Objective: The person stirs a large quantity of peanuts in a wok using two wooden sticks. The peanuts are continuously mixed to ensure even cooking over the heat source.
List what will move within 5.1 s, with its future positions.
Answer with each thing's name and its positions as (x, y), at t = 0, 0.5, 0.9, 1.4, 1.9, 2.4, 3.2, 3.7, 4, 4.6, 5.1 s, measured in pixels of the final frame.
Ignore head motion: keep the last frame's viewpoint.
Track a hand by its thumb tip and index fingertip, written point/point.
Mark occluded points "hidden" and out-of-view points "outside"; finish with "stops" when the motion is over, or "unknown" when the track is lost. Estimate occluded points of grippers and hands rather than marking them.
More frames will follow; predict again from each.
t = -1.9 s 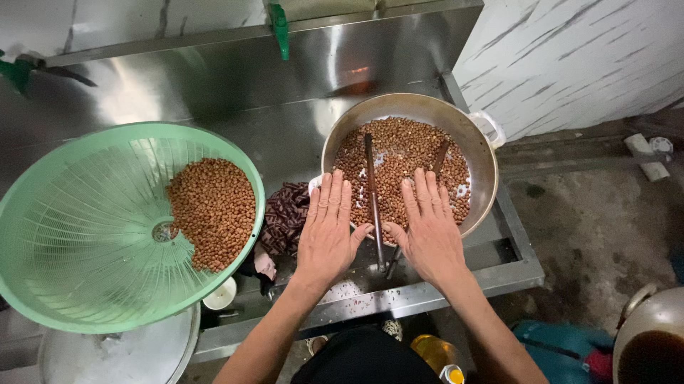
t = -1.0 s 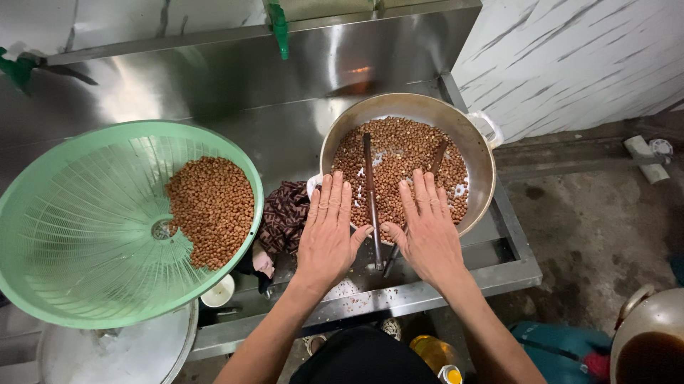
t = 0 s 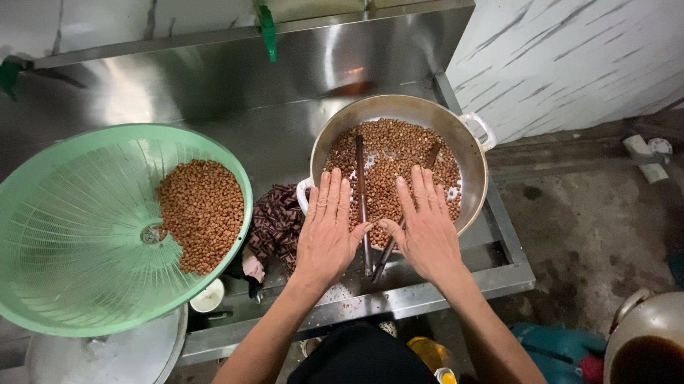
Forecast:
long dark wooden stick: (362, 205) (362, 205) (373, 202) (365, 208) (381, 203) (380, 193) (360, 241) (262, 189) (272, 179) (366, 203) (366, 186)
long dark wooden stick: (408, 210) (410, 212) (404, 210) (483, 247) (457, 191) (444, 168) (417, 224) (510, 237) (418, 222) (442, 201) (424, 162)
batch of reddish-brown peanuts: (391, 178) (391, 178) (391, 178) (417, 183) (404, 180) (388, 181) (376, 174) (369, 171) (381, 177) (392, 178) (383, 184)
left hand: (370, 225)/(343, 179) (357, 244)/(337, 234) (366, 262)/(372, 269) (339, 224)/(333, 219) (368, 229)/(376, 218) (383, 204)/(388, 193) (354, 265)/(360, 262) (269, 197)/(270, 193) (273, 192)/(272, 187) (350, 224)/(355, 219) (372, 202)/(378, 199)
right hand: (379, 221)/(401, 176) (424, 233)/(400, 196) (388, 236)/(372, 216) (463, 248)/(455, 235) (456, 199)/(454, 182) (447, 177)/(444, 167) (437, 235)/(432, 223) (508, 247)/(504, 233) (425, 233)/(420, 218) (444, 213)/(443, 197) (424, 168)/(423, 158)

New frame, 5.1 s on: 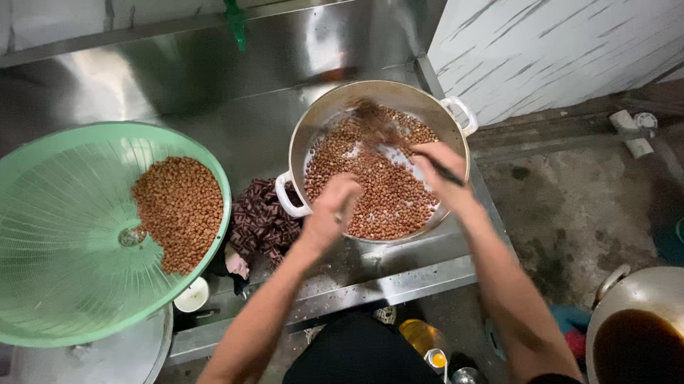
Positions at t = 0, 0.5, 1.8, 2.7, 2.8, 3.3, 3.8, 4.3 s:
long dark wooden stick: (353, 179) (330, 219) (334, 204) (343, 200) (299, 205) (381, 233) (306, 181) (372, 256)
long dark wooden stick: (413, 151) (445, 205) (525, 191) (471, 205) (504, 206) (401, 199) (480, 184) (407, 219)
left hand: (361, 193)/(367, 190) (324, 231)/(327, 226) (339, 211)/(340, 205) (344, 219)/(347, 217) (308, 211)/(310, 207) (385, 254)/(385, 241) (314, 198)/(311, 188) (375, 274)/(376, 264)
right hand: (414, 157)/(412, 146) (453, 222)/(454, 208) (529, 202)/(531, 190) (484, 220)/(481, 208) (510, 224)/(513, 210) (412, 214)/(409, 198) (487, 205)/(489, 189) (418, 240)/(418, 222)

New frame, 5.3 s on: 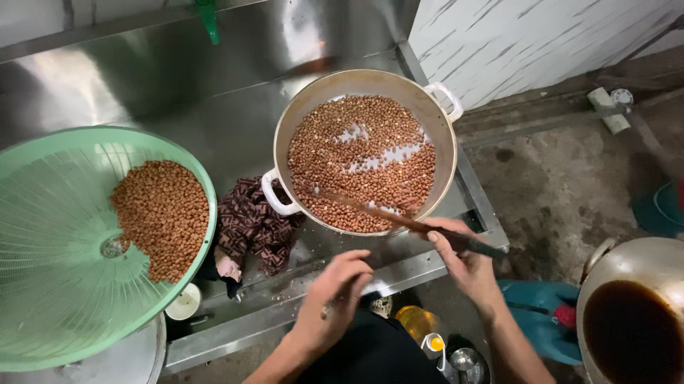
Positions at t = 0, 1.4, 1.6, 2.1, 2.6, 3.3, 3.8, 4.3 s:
long dark wooden stick: (366, 260) (291, 219) (372, 231) (308, 240) (281, 186) (369, 190) (279, 220) (396, 225)
long dark wooden stick: (406, 223) (515, 197) (473, 197) (386, 214) (464, 183) (403, 169) (459, 217) (377, 206)
left hand: (367, 278)/(367, 269) (295, 230)/(295, 222) (371, 251)/(372, 240) (309, 261)/(308, 248) (283, 201)/(286, 192) (375, 215)/(382, 204) (282, 240)/(281, 230) (400, 257)/(400, 246)
right hand: (432, 238)/(426, 223) (531, 213)/(530, 199) (487, 228)/(481, 205) (413, 230)/(407, 219) (475, 208)/(475, 194) (404, 178)/(400, 165) (467, 247)/(471, 231) (402, 229)/(398, 214)

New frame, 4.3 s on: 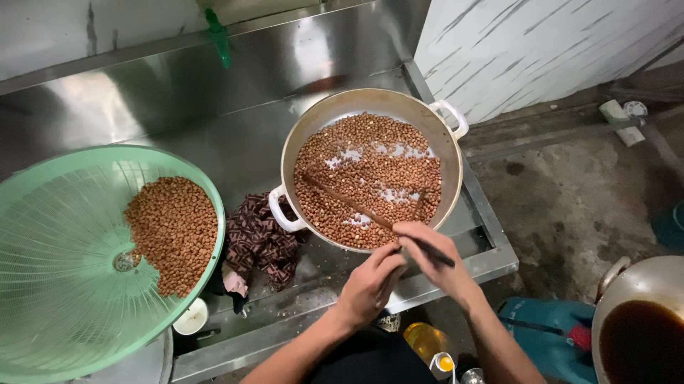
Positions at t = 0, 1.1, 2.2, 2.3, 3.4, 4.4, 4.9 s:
long dark wooden stick: (399, 240) (394, 230) (271, 203) (263, 215) (261, 209) (329, 222) (309, 253)
long dark wooden stick: (379, 221) (400, 219) (506, 206) (518, 167) (503, 212) (498, 184) (502, 208)
left hand: (402, 271)/(403, 261) (395, 253)/(397, 243) (271, 212)/(268, 204) (261, 216)/(261, 213) (260, 217)/(260, 212) (333, 237)/(334, 227) (308, 264)/(309, 254)
right hand: (405, 244)/(400, 229) (424, 241)/(419, 226) (537, 196)/(524, 192) (531, 167)/(525, 161) (519, 235)/(516, 217) (507, 197)/(502, 190) (514, 212)/(507, 204)

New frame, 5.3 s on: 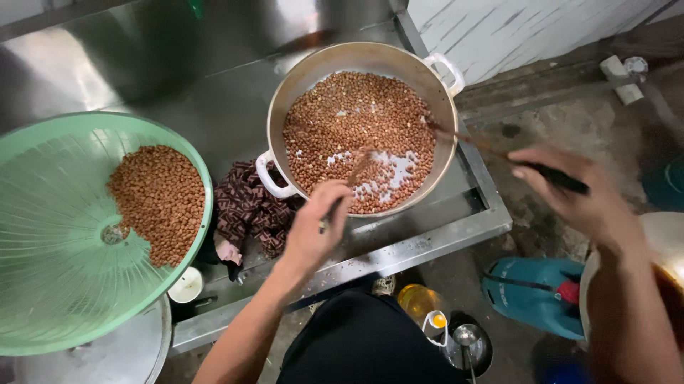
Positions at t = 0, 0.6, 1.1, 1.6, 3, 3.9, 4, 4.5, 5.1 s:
long dark wooden stick: (346, 188) (251, 171) (330, 185) (345, 171) (312, 146) (366, 177) (393, 188) (283, 197) (265, 163)
long dark wooden stick: (506, 157) (436, 188) (429, 185) (417, 155) (455, 181) (453, 166) (465, 167) (415, 187) (466, 186)
left hand: (349, 202)/(348, 193) (252, 184)/(248, 177) (329, 202)/(332, 197) (347, 192)/(350, 182) (317, 167)/(316, 156) (369, 192)/(372, 182) (395, 209)/(400, 199) (295, 200)/(295, 185) (269, 175)/(269, 166)
right hand: (521, 176)/(514, 161) (452, 212)/(450, 195) (446, 205)/(441, 192) (428, 175)/(429, 160) (458, 209)/(461, 193) (460, 193)/(462, 176) (474, 193)/(475, 176) (440, 192)/(432, 189) (472, 211)/(474, 198)

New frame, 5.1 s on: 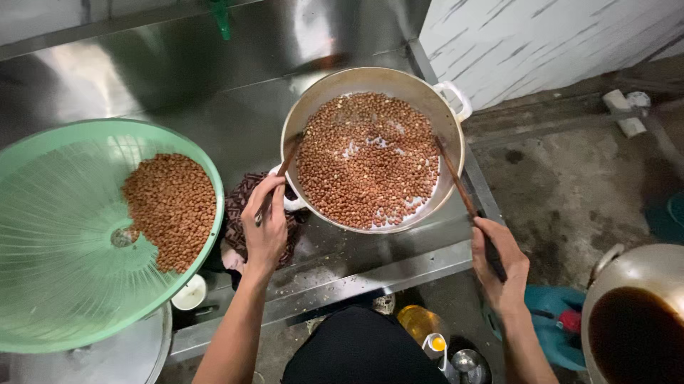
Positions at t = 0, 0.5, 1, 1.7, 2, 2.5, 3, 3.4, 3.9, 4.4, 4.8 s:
long dark wooden stick: (278, 177) (363, 228) (338, 201) (381, 240) (361, 236) (291, 224) (378, 248) (289, 210) (279, 189) (273, 183) (365, 219)
long dark wooden stick: (470, 209) (404, 176) (448, 182) (400, 204) (446, 201) (473, 209) (438, 213) (507, 176) (404, 220) (499, 204) (422, 196)
left hand: (280, 189)/(281, 180) (369, 254)/(374, 239) (341, 222)/(346, 214) (385, 261)/(387, 249) (363, 255)/(368, 244) (291, 240)/(293, 228) (374, 272)/(378, 258) (285, 225)/(287, 211) (273, 203)/(274, 190) (272, 198)/(274, 188) (363, 243)/(370, 232)
right hand: (475, 233)/(477, 221) (422, 194)/(419, 182) (462, 206)/(462, 194) (426, 227)/(421, 214) (472, 221)/(466, 208) (492, 227)/(488, 216) (473, 222)/(462, 217) (516, 190)/(515, 179) (427, 240)/(415, 225) (513, 225)/(511, 213) (443, 215)/(438, 201)

